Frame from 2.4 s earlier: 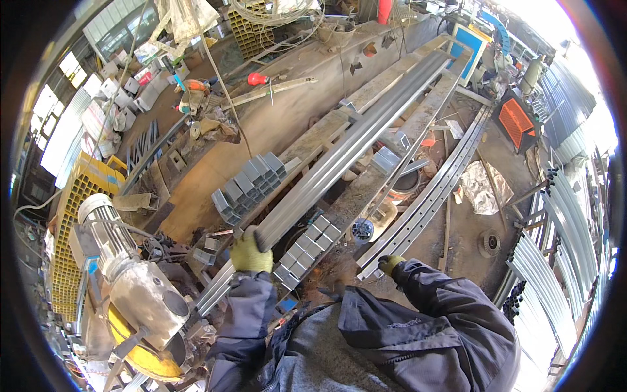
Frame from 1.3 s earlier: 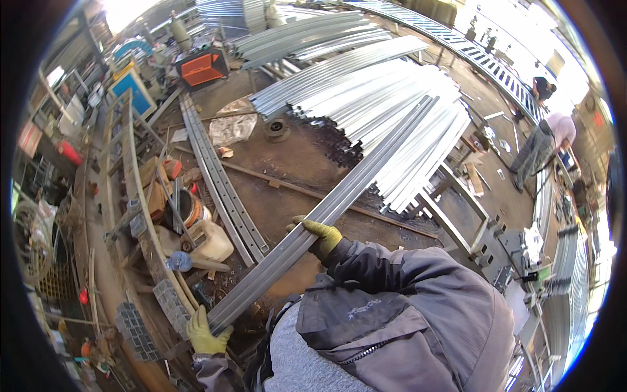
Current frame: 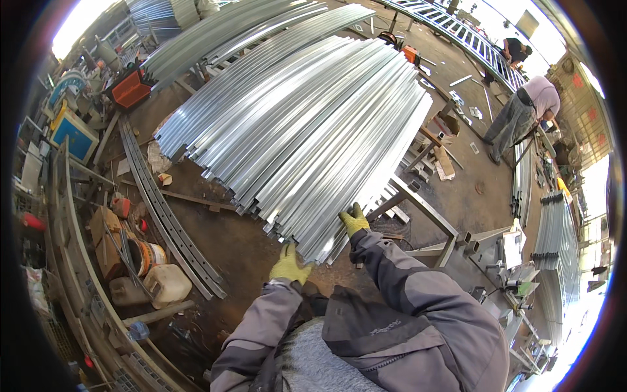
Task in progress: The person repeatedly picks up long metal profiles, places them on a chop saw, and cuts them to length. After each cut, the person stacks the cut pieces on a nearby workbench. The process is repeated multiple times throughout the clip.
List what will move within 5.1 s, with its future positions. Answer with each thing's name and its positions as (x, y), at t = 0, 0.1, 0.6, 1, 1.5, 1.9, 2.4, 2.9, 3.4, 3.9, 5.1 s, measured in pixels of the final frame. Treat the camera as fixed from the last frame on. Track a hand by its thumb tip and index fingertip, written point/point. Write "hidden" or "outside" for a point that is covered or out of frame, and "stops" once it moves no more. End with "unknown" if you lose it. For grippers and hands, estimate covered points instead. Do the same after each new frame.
left hand: (308, 266)/(290, 244) (283, 285)/(268, 268) outside outside outside outside outside outside outside (169, 391)/(157, 391) (152, 370)/(139, 368)
right hand: (340, 212)/(354, 204) (339, 215)/(354, 205) (242, 183)/(239, 165) (193, 348)/(184, 345) (215, 378)/(209, 376) (220, 388)/(216, 385) outside/(216, 389) (209, 381)/(207, 376) (174, 333)/(173, 328) (133, 324)/(123, 322) (135, 327)/(125, 329)

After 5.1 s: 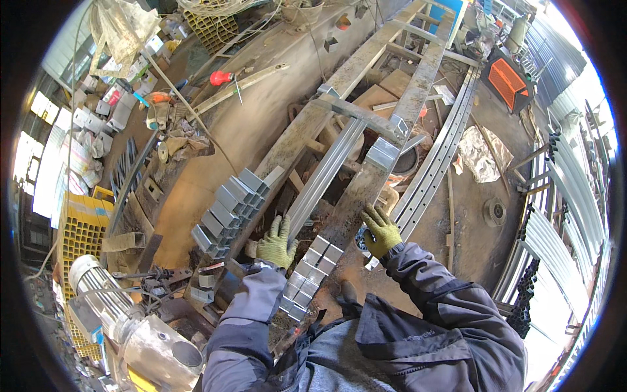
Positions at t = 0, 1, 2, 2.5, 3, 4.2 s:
long bundle of square metal tubes: (245, 274) (223, 332) outside stops
saw vise handwheel: hidden hidden outside (286, 380) (284, 375) outside
left hand: (293, 244)/(284, 217) (261, 314)/(227, 308) outside (295, 368)/(292, 367) (297, 363)/(296, 362) (274, 391)/(262, 389)
right hand: (370, 232)/(363, 213) (372, 230)/(366, 209) (291, 336)/(276, 330) (290, 333)/(275, 327) (290, 327)/(277, 322) (292, 326)/(277, 318)

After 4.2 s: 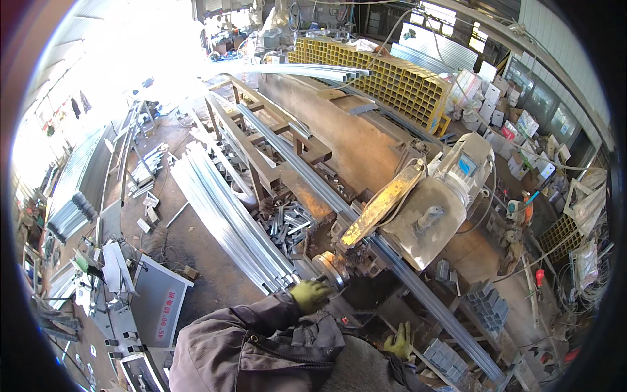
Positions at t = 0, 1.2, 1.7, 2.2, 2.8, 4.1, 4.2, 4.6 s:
left hand: (327, 302)/(332, 291) (318, 288)/(321, 279) stops

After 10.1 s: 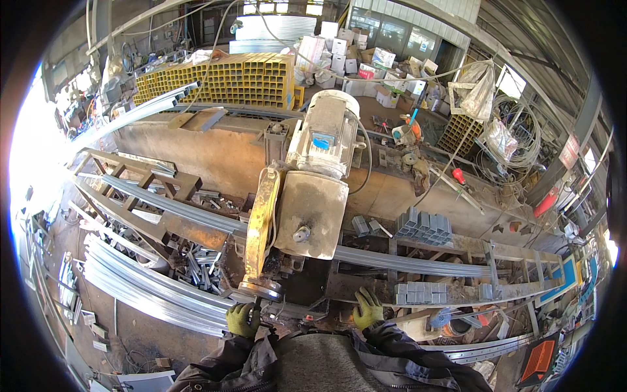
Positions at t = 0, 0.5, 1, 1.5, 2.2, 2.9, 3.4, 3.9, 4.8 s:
cut bundle of square metal tubes: hidden hidden hidden hidden hidden (382, 262) (399, 266) (412, 266) (478, 368)
saw vise handwheel: (255, 318) (254, 318) (255, 318) (253, 318) (255, 321) (250, 331) stops
left hand: (258, 312)/(253, 305) (258, 313)/(253, 305) (258, 312)/(253, 304) (257, 312)/(253, 305) (258, 314)/(253, 304) (246, 310)/(242, 296) (358, 274)/(363, 250) (353, 262)/(362, 248) (433, 328)/(457, 318)
right hand: (356, 307)/(357, 292) (357, 308)/(357, 292) (358, 307)/(358, 292) (356, 308)/(357, 293) (359, 308)/(357, 294) (352, 312)/(354, 296) (371, 331)/(371, 318) (389, 363)/(390, 362) (466, 361)/(469, 348)

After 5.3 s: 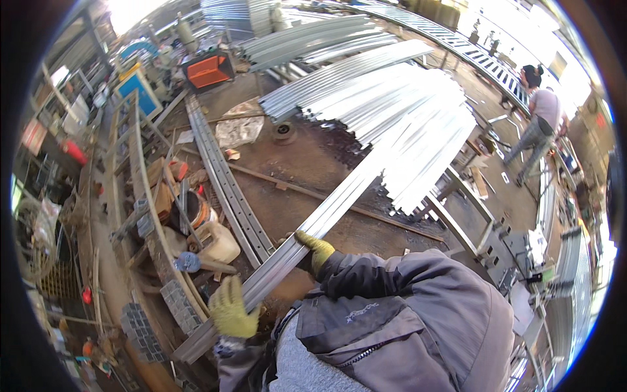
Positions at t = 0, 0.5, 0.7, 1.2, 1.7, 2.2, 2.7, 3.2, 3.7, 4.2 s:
cut bundle of square metal tubes: (328, 213) (393, 199) (410, 176) (426, 153) hidden hidden hidden hidden hidden hidden
left hand: (256, 306)/(233, 278) (279, 302)/(262, 280) (323, 272)/(308, 252) (389, 208)/(371, 197) (324, 317)/(310, 318) outside outside outside outside (252, 382)/outside
right hand: (297, 231)/(289, 237) (386, 194)/(381, 197) (403, 176)/(398, 181) (412, 176)/(416, 177) (369, 158)/(364, 145) (284, 305)/(271, 304) (293, 331)/(281, 331) (289, 348)/(276, 346) (280, 340)/(271, 337) (256, 306)/(252, 304)

